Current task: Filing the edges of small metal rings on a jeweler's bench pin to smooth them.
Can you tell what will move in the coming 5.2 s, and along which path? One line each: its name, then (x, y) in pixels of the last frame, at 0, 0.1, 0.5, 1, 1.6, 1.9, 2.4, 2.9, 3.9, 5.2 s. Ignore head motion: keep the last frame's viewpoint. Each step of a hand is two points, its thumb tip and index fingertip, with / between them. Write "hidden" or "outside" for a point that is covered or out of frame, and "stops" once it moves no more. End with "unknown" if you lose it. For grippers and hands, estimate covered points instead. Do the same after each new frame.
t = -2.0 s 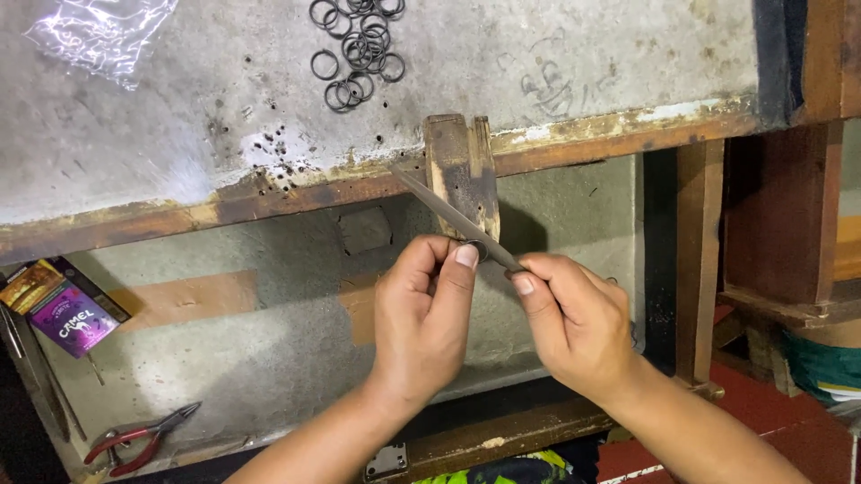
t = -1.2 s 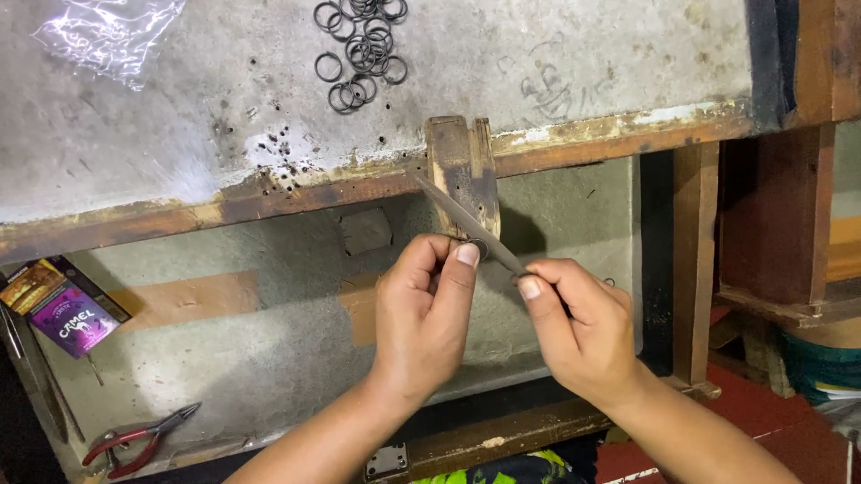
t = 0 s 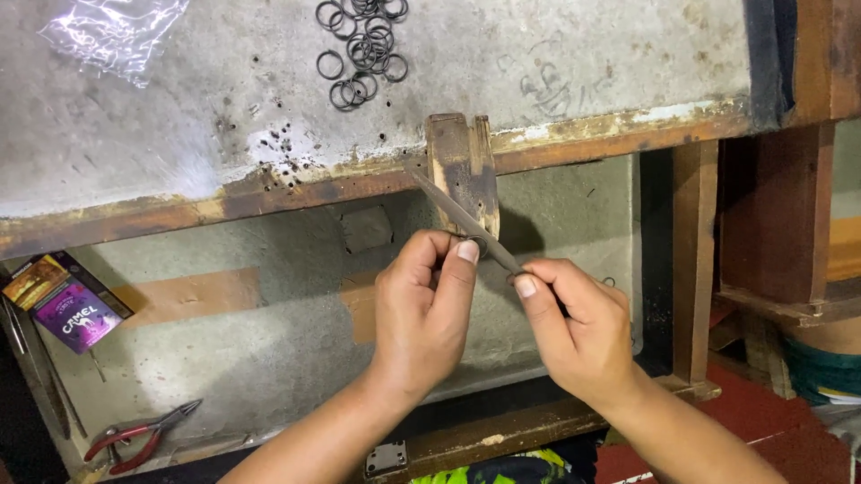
metal hand file: (474, 229) (484, 242) (520, 259) (470, 229) (527, 270) (479, 232) (487, 247) (491, 242) (521, 262) (472, 266)
small dark metal ring: (475, 247) (474, 248) (473, 246) (469, 247) (472, 248) (466, 244) (467, 248) (467, 244) (470, 242) (491, 320)
left hand: (467, 247)/(460, 278) (467, 249)/(462, 278) (465, 247)/(459, 281) (464, 247)/(452, 284) (466, 253)/(464, 286) (462, 248)/(460, 281) (464, 250)/(460, 283) (461, 246)/(459, 281) (465, 247)/(465, 279) (473, 360)/(473, 328)
right hand: (527, 283)/(516, 281) (535, 294)/(524, 291) (560, 315)/(546, 306) (523, 287)/(513, 280) (563, 327)/(548, 313) (530, 294)/(518, 289) (536, 303)/(529, 296) (539, 303)/(528, 295) (557, 319)/(545, 306) (500, 330)/(489, 305)

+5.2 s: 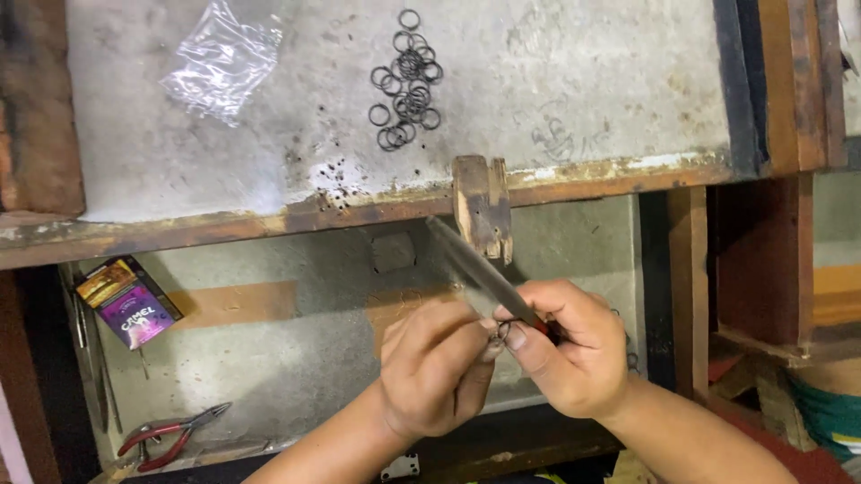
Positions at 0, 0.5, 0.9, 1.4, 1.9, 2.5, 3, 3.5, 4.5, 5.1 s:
metal hand file: (490, 278) (501, 288) (508, 295) (498, 298) (627, 163) (759, 159) (681, 138) (642, 152) (520, 271) (494, 287)
small dark metal ring: (503, 331) (513, 343) (518, 346) (502, 327) (541, 340) (583, 354) hidden hidden hidden hidden
small dark metal ring: (387, 138) (387, 138) (387, 138) (387, 138) (387, 138) (387, 138) (387, 138) (423, 201) (494, 327) (500, 350)
left hand: (489, 353)/(489, 327) (506, 373)/(502, 345) (520, 380)/(515, 350) (508, 350)/(499, 337) (482, 342)/(480, 342) (555, 371)/(562, 356) (508, 318)/(507, 303) (375, 134)/(368, 121) (482, 319)/(479, 301) (486, 353)/(490, 343)
right hand: (512, 332)/(502, 312) (527, 343)/(503, 324) (531, 347)/(507, 324) (518, 329)/(508, 312) (597, 240)/(583, 227) (698, 210)/(685, 194) (636, 214)/(624, 204) (612, 219)/(603, 208) (526, 325)/(517, 299) (513, 339)/(510, 337)

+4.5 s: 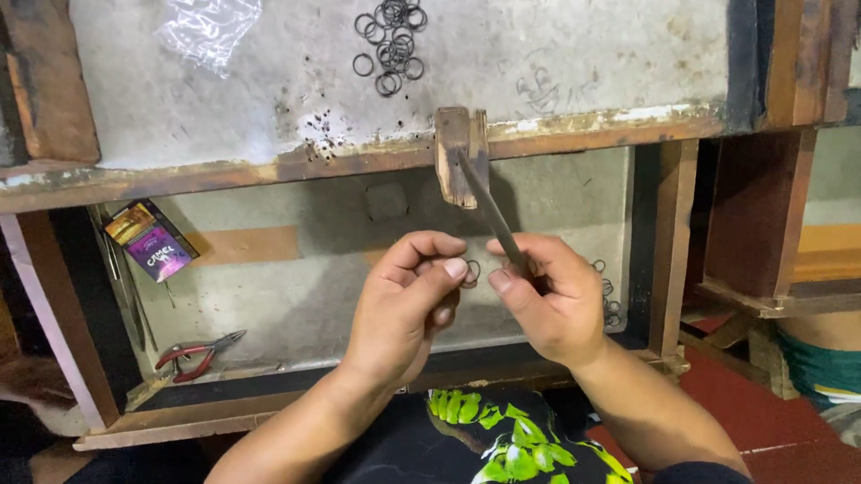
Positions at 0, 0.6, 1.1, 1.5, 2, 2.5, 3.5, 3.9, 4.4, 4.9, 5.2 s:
metal hand file: (495, 222) (470, 236) (456, 243) (432, 267) (443, 337) (474, 327) (453, 304) (443, 306) (433, 312) (434, 320) (446, 311)
small dark metal ring: (470, 272) (472, 292) (470, 305) (471, 308) hidden hidden hidden hidden hidden hidden hidden
left hand: (457, 264)/(457, 248) (458, 294)/(463, 286) (456, 299)/(463, 303) (453, 307)/(463, 310) (463, 322)/(466, 326) (458, 332)/(462, 320) (472, 317)/(478, 320) (470, 305)/(475, 323) (468, 303)/(463, 327) (470, 305)/(462, 323) (470, 296)/(469, 315)
right hand: (497, 271)/(491, 247) (485, 283)/(483, 281) (467, 307)/(481, 302) (461, 318)/(479, 315) (473, 331)/(484, 332) (488, 338)/(503, 319) (490, 325)/(491, 312) (484, 324)/(483, 311) (476, 325)/(477, 319) (472, 325)/(476, 316) (476, 317)/(481, 306)

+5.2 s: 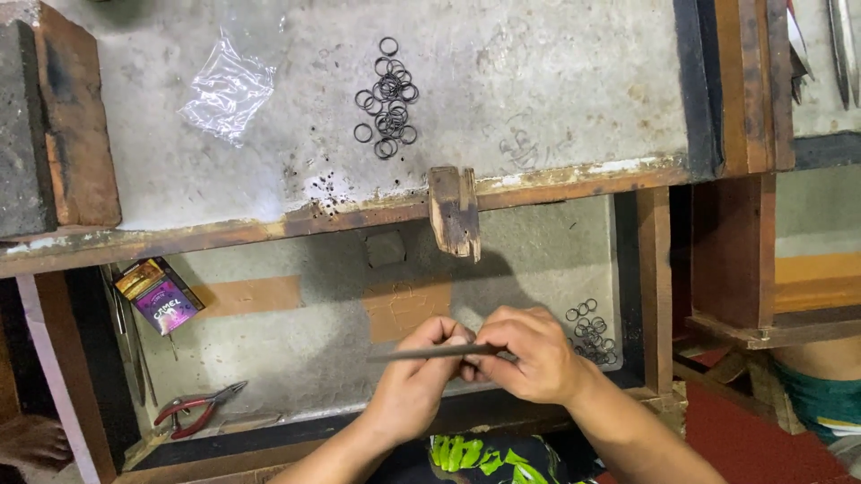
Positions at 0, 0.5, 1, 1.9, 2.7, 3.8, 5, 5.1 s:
metal hand file: (441, 352) (477, 278) (478, 220) (484, 237) (467, 244) (480, 243) (480, 225) (486, 233)
small dark metal ring: hidden (476, 314) (473, 265) (468, 260) (466, 258) (470, 260) stops
left hand: (464, 337)/(464, 356) (464, 310)/(471, 309) (466, 268)/(473, 269) (465, 259)/(468, 266) (464, 258)/(461, 273) (466, 261)/(460, 274) (472, 263)/(481, 251) (471, 264)/(478, 252)
right hand: (470, 357)/(475, 347) (486, 317)/(489, 311) (474, 269)/(476, 265) (509, 280)/(490, 274) (501, 273)/(484, 277) (509, 271)/(494, 277) (483, 267)/(475, 257) (504, 264)/(488, 264)

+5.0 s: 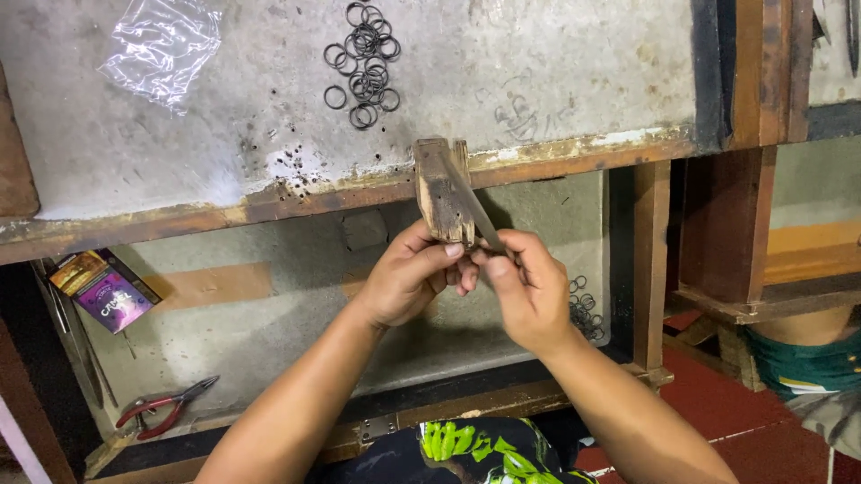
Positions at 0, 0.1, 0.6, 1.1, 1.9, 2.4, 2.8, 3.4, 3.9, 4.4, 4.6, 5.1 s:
metal hand file: (472, 208) (479, 216) (459, 229) (455, 236) (492, 241) (495, 249) (487, 247) (467, 238) (456, 233) (481, 242) (450, 230) (476, 241)
right hand: (477, 256)/(467, 245) (499, 252)/(480, 250) (496, 240)/(484, 251) (500, 244)/(493, 254) (525, 276)/(517, 256) (529, 273)/(518, 257) (524, 258)/(511, 248) (506, 247)/(496, 251) (497, 242)/(489, 247) (516, 251)/(509, 254) (493, 238)/(486, 242) (514, 250)/(507, 255)

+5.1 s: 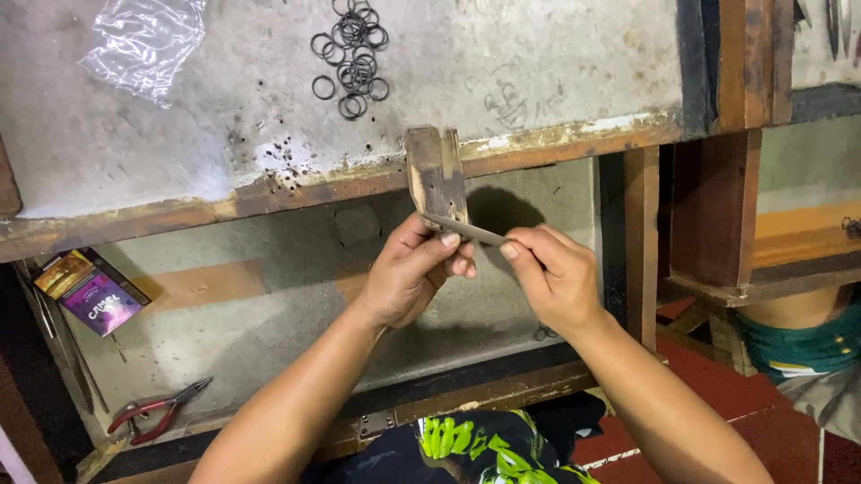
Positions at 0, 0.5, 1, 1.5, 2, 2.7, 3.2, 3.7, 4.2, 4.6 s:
metal hand file: (471, 231) (491, 233) (442, 215) (445, 224) (444, 221) (474, 226) (451, 227) (445, 226) (488, 230) (478, 236)
right hand: (509, 240)/(502, 245) (524, 241)/(515, 248) (489, 223)/(480, 233) (489, 231)/(482, 242) (488, 230)/(483, 239) (508, 235)/(495, 234) (469, 228)/(466, 238) (460, 229)/(460, 239) (511, 232)/(506, 241) (503, 238)/(500, 248)

